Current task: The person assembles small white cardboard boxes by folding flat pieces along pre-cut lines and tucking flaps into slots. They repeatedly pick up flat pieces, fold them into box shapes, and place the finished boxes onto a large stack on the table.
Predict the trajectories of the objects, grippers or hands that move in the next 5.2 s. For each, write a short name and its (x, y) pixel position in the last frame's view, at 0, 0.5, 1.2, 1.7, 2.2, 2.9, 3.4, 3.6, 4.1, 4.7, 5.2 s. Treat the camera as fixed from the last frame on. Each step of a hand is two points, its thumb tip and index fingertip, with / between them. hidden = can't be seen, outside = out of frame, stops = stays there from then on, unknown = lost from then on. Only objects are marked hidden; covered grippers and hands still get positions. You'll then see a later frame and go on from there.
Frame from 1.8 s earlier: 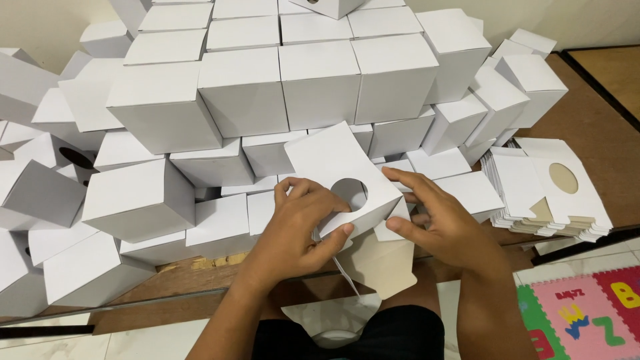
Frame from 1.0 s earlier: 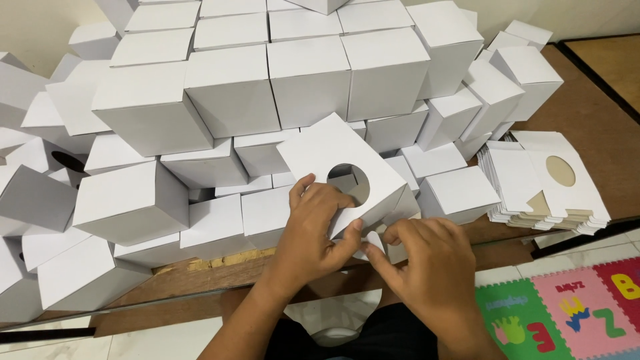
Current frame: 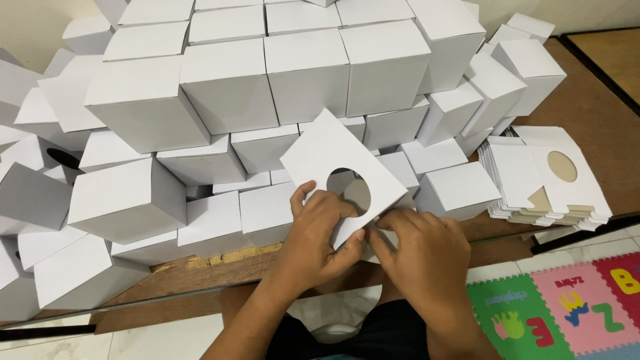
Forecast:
white cardboard box with round hole: (348, 183) (365, 189) (358, 180) (355, 185) (373, 213) (354, 160) (337, 171) stops
left hand: (359, 231)/(356, 222) (344, 215)/(350, 222) (356, 214)/(356, 226) (355, 222)/(364, 219) (353, 273)/(354, 264) (320, 184)/(312, 154) (317, 168)/(296, 138) (318, 174)/(300, 137) (314, 168)/(304, 136) (319, 182)/(305, 140) (319, 184)/(306, 142)
right hand: (372, 231)/(384, 231) (427, 231)/(431, 190) (392, 224)/(406, 207) (370, 226)/(401, 178) (445, 209)/(415, 167) (320, 217)/(417, 129) (370, 171)/(367, 162) (368, 178)/(377, 163) (361, 183)/(358, 141) (359, 177)/(341, 162) (364, 179)/(343, 168)

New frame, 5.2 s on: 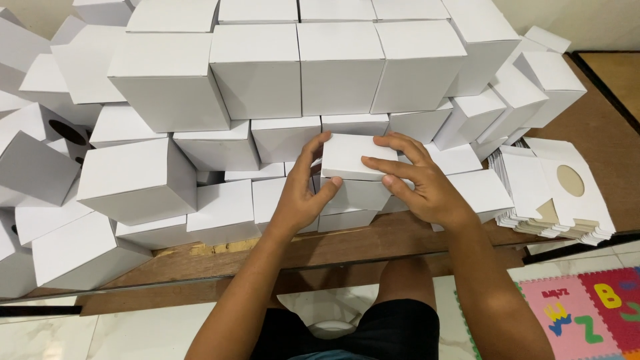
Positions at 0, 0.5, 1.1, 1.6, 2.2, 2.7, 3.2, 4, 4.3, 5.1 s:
white cardboard box with round hole: (357, 171) (357, 170) (360, 168) (362, 163) (328, 176) (225, 174) (194, 176) stops
left hand: (340, 180)/(329, 135) (333, 170)/(330, 137) (347, 179)/(346, 147) (341, 175)/(340, 147) (300, 195)/(295, 173) (197, 198)/(166, 188) (192, 208)/(147, 199) (499, 224)/(497, 201) (499, 221)/(495, 197) (500, 214)/(496, 199)
right hand: (387, 178)/(365, 165) (382, 180)/(362, 171) (356, 186)/(345, 166) (360, 186)/(340, 169) (328, 204)/(359, 137) (223, 199)/(242, 141) (227, 212)/(246, 146) (534, 195)/(552, 183) (509, 201)/(536, 192) (542, 209)/(547, 197)

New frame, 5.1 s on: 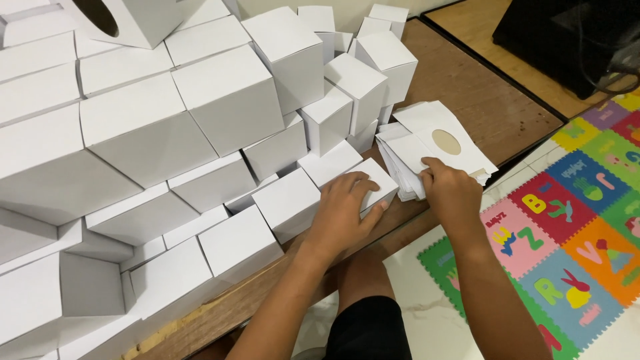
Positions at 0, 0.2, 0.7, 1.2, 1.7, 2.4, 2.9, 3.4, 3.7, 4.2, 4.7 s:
white cardboard box with round hole: (438, 148) (442, 145) (388, 200) (289, 207) (263, 224) (256, 241) (276, 230) (260, 245) (251, 244) (244, 243) (246, 235)
left hand: (382, 205)/(378, 189) (381, 206)/(379, 193) (358, 224)/(358, 198) (275, 288)/(279, 264) (178, 343)/(155, 265) (157, 294)/(188, 293) (207, 319)/(218, 297) (258, 331)/(161, 270) (267, 329)/(151, 251) (270, 328)/(154, 283) (287, 314)/(275, 332)
right hand: (428, 175)/(428, 163) (442, 160)/(444, 151) (349, 270)/(347, 262) (283, 272)/(297, 222) (239, 328)/(259, 250) (250, 274)/(263, 262) (288, 230)/(268, 218) (278, 281)/(236, 207) (256, 308)/(230, 205) (231, 289)/(234, 199) (231, 276)/(238, 187)

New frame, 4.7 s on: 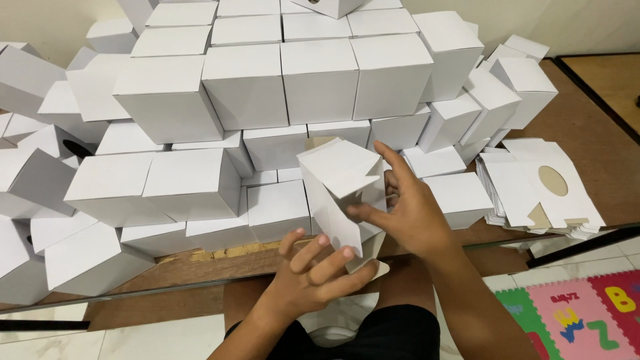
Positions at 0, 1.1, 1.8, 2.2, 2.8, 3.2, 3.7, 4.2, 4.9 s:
white cardboard box with round hole: (342, 195) (364, 204) (359, 199) (353, 196) (354, 197) (366, 203) (358, 186) (354, 181) (360, 190)
left hand: (379, 261)/(373, 266) (336, 196)/(341, 185) (350, 201)/(350, 187) (357, 227)/(345, 186) (349, 195)/(350, 193) (353, 195)/(353, 202) (347, 188)/(348, 199) (336, 181)/(338, 196) (354, 191)/(355, 210)
right hand: (349, 210)/(374, 144) (377, 190)/(369, 136) (387, 206)/(380, 162) (375, 201)/(375, 162) (378, 201)/(378, 159) (391, 197)/(400, 150) (363, 226)/(384, 211) (355, 219)/(358, 201) (382, 214)/(401, 198)

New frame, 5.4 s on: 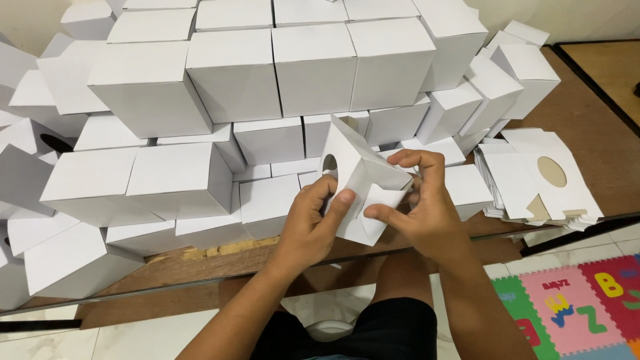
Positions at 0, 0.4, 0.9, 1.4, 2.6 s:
white cardboard box with round hole: (362, 184) (362, 185) (356, 189) (375, 182) (331, 167)
left hand: (346, 190)/(350, 211) (352, 201)/(351, 216) (344, 222)/(343, 218) (348, 237)/(342, 224) (303, 155)/(307, 143)
right hand: (370, 209)/(405, 167) (362, 220)/(387, 161) (375, 216)/(383, 173) (410, 197)/(389, 168) (380, 157)/(367, 124)

